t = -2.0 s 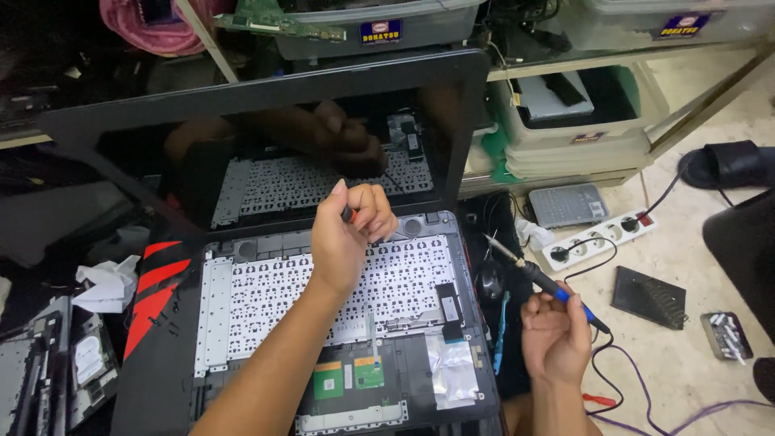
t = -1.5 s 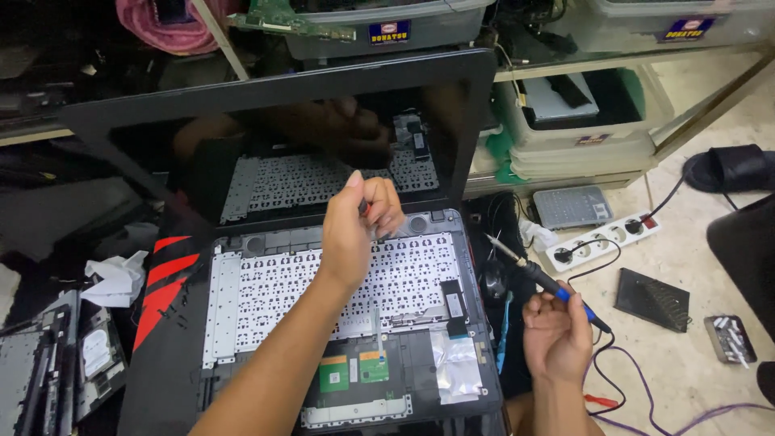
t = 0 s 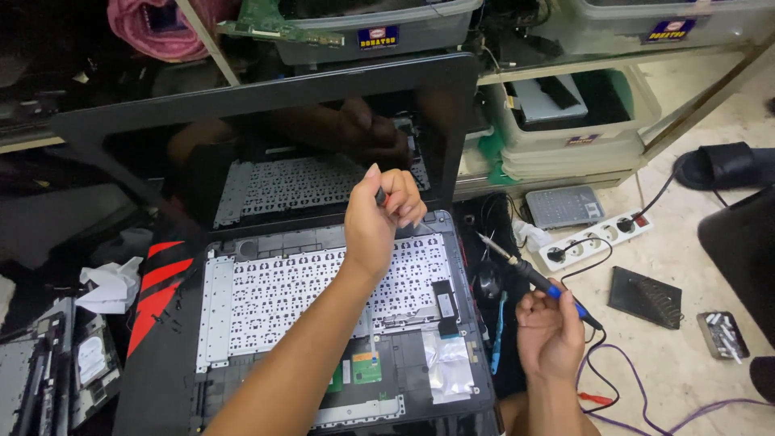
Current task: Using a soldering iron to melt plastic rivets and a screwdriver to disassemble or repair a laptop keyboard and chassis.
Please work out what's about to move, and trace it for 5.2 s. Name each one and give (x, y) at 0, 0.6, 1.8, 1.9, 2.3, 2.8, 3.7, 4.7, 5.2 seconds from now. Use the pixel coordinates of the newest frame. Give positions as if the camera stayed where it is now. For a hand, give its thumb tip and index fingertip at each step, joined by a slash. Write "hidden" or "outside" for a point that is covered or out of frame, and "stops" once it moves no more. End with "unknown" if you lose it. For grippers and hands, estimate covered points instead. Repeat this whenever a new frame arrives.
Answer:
blue and black soldering iron: (541, 282) (542, 283) (544, 263) (543, 262) (533, 264) (529, 265) (534, 263) (544, 266) (540, 264)
red and black screwdriver: (386, 202) (398, 206) (398, 198) (400, 197) (403, 200) (403, 201) (399, 203) stops
left hand: (377, 172)/(385, 210) (391, 175)/(399, 219) (387, 167)/(399, 210) (389, 168)/(400, 210) (393, 171)/(403, 214) (394, 171)/(404, 215) (389, 171)/(401, 216) (386, 174)/(397, 218) (383, 178)/(392, 217)
right hand: (568, 296)/(551, 280) (569, 295)/(553, 280) (572, 264)/(563, 261) (570, 262)/(561, 260) (557, 264)/(550, 263) (551, 265)/(544, 264) (558, 262)/(550, 261) (572, 264)/(561, 260) (567, 261)/(556, 260)

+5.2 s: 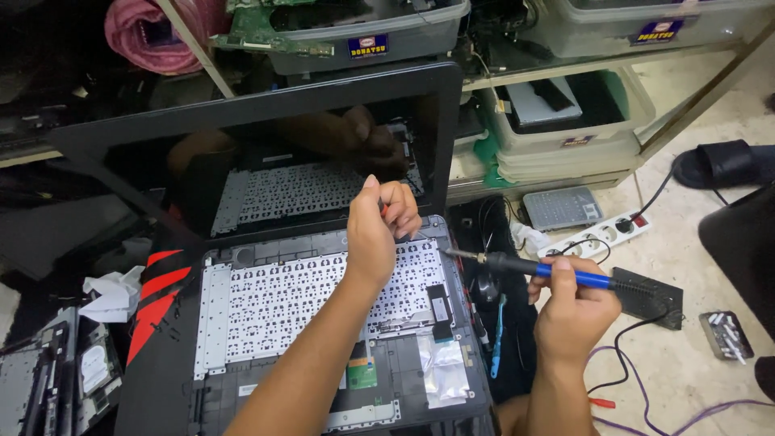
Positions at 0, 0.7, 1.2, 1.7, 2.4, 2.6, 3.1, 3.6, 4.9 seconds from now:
blue and black soldering iron: (534, 268) (539, 267) (540, 267) (540, 269) (541, 272) (539, 273) (545, 273) (538, 278) (588, 324)
red and black screwdriver: (385, 211) (384, 211) (384, 211) (385, 212) (383, 212) (383, 213) (383, 214) (389, 216) (311, 264)
left hand: (375, 184)/(385, 222) (375, 183)/(383, 223) (374, 184)/(384, 223) (374, 184)/(384, 224) (373, 184)/(383, 223) (374, 184)/(384, 223) (372, 185)/(382, 223) (376, 186)/(391, 229) (291, 229)/(313, 278)
right hand: (560, 264)/(550, 263) (568, 261)/(557, 261) (569, 261)/(558, 261) (570, 263)/(559, 262) (571, 266)/(562, 267) (567, 266)/(557, 267) (575, 267)/(566, 268) (566, 272)/(555, 273) (634, 336)/(612, 325)

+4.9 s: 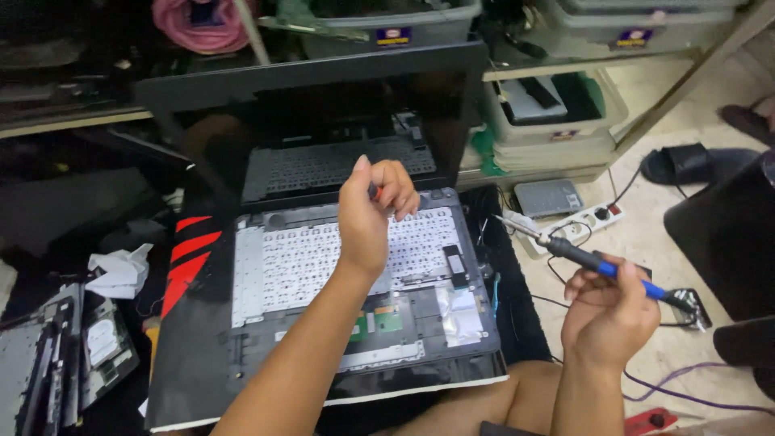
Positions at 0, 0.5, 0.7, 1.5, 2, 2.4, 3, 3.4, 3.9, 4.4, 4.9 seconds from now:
blue and black soldering iron: (592, 262) (445, 308) (386, 325) (370, 343) (371, 339) (353, 342) (294, 309) (291, 310) (305, 298) (306, 335) (304, 333)
red and black screwdriver: (379, 194) (18, 359) (21, 374) (36, 376) (79, 364) (82, 365) (81, 369) stops
left hand: (365, 163)/(379, 207) outside/(15, 375) outside/(15, 391) outside/(34, 390) (41, 345)/(78, 379) (49, 343)/(83, 380) (53, 347)/(88, 382) (54, 349)/(88, 383) (55, 349)/(89, 384) (47, 350)/(83, 386) (53, 350)/(89, 383)
right hand: (631, 266)/(612, 260) (472, 330)/(463, 303) (410, 343)/(401, 319) (391, 346)/(380, 334) (393, 342)/(383, 332) (372, 340)/(363, 332) (309, 291)/(305, 301) (303, 290)/(300, 301) (321, 280)/(314, 287) (322, 327)/(316, 331) (320, 326)/(313, 328)

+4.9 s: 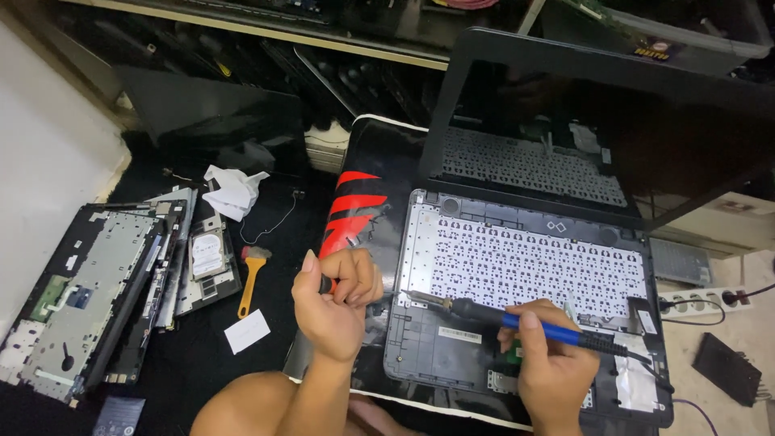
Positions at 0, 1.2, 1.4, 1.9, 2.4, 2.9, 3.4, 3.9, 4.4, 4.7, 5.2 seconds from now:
blue and black soldering iron: (499, 317) (560, 319) (564, 321) (574, 329) (561, 316) stops
red and black screwdriver: (334, 287) (370, 302) (345, 294) (366, 291) (365, 283) (368, 283) (369, 287) stops
small black plastic piece: hidden hidden (388, 289) (431, 283) (432, 278) (433, 279) (434, 282) (436, 286) (439, 288) stops
left hand: (317, 258)/(335, 299) (377, 310)/(363, 300) (382, 297)/(374, 290) (421, 291)/(424, 282) (424, 288)/(427, 276) (421, 284)/(429, 273) (421, 288)/(429, 278) (424, 292)/(430, 283) stops
right hand: (524, 318)/(509, 316) (596, 322)/(578, 316) (603, 324)/(582, 314) (609, 335)/(581, 319) (595, 323)/(571, 304) (591, 324)/(569, 307) (588, 325)/(562, 309) (589, 324)/(565, 311) (593, 326)/(569, 309) stops

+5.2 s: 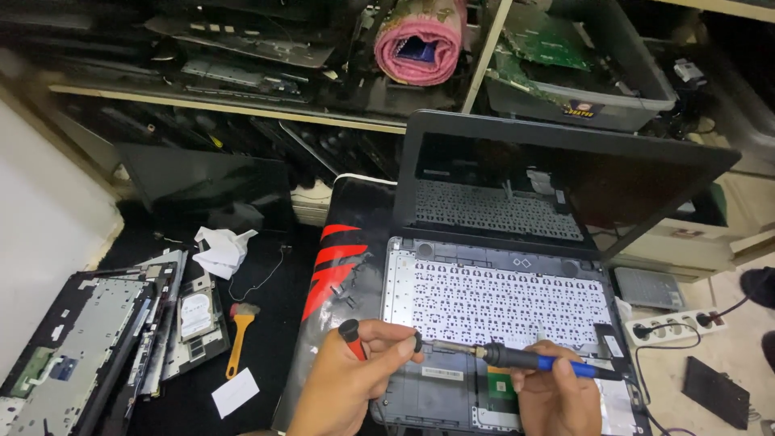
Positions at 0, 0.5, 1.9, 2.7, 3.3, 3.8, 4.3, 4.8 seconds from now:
blue and black soldering iron: (532, 361) (532, 361) (519, 350) (506, 349) (487, 323) (479, 327) (473, 326) (471, 326)
red and black screwdriver: (356, 348) (357, 348) (339, 341) (331, 346) (308, 296) (315, 298) (323, 304) (328, 309)
small black plastic piece: (418, 342) (419, 343) hidden (360, 359) hidden hidden hidden hidden
left hand: (406, 348)/(411, 340) (407, 349)/(412, 341) (350, 356)/(348, 361) (355, 351)/(348, 357) (296, 270)/(307, 307) (304, 275)/(314, 310) (317, 282)/(322, 319) (322, 290)/(328, 323)
right hand: (563, 364)/(542, 350) (560, 364)/(542, 352) (549, 361)/(535, 341) (531, 346)/(517, 342) (509, 320)/(494, 318) (501, 322)/(487, 323) (496, 323)/(481, 325) (492, 323)/(479, 324)

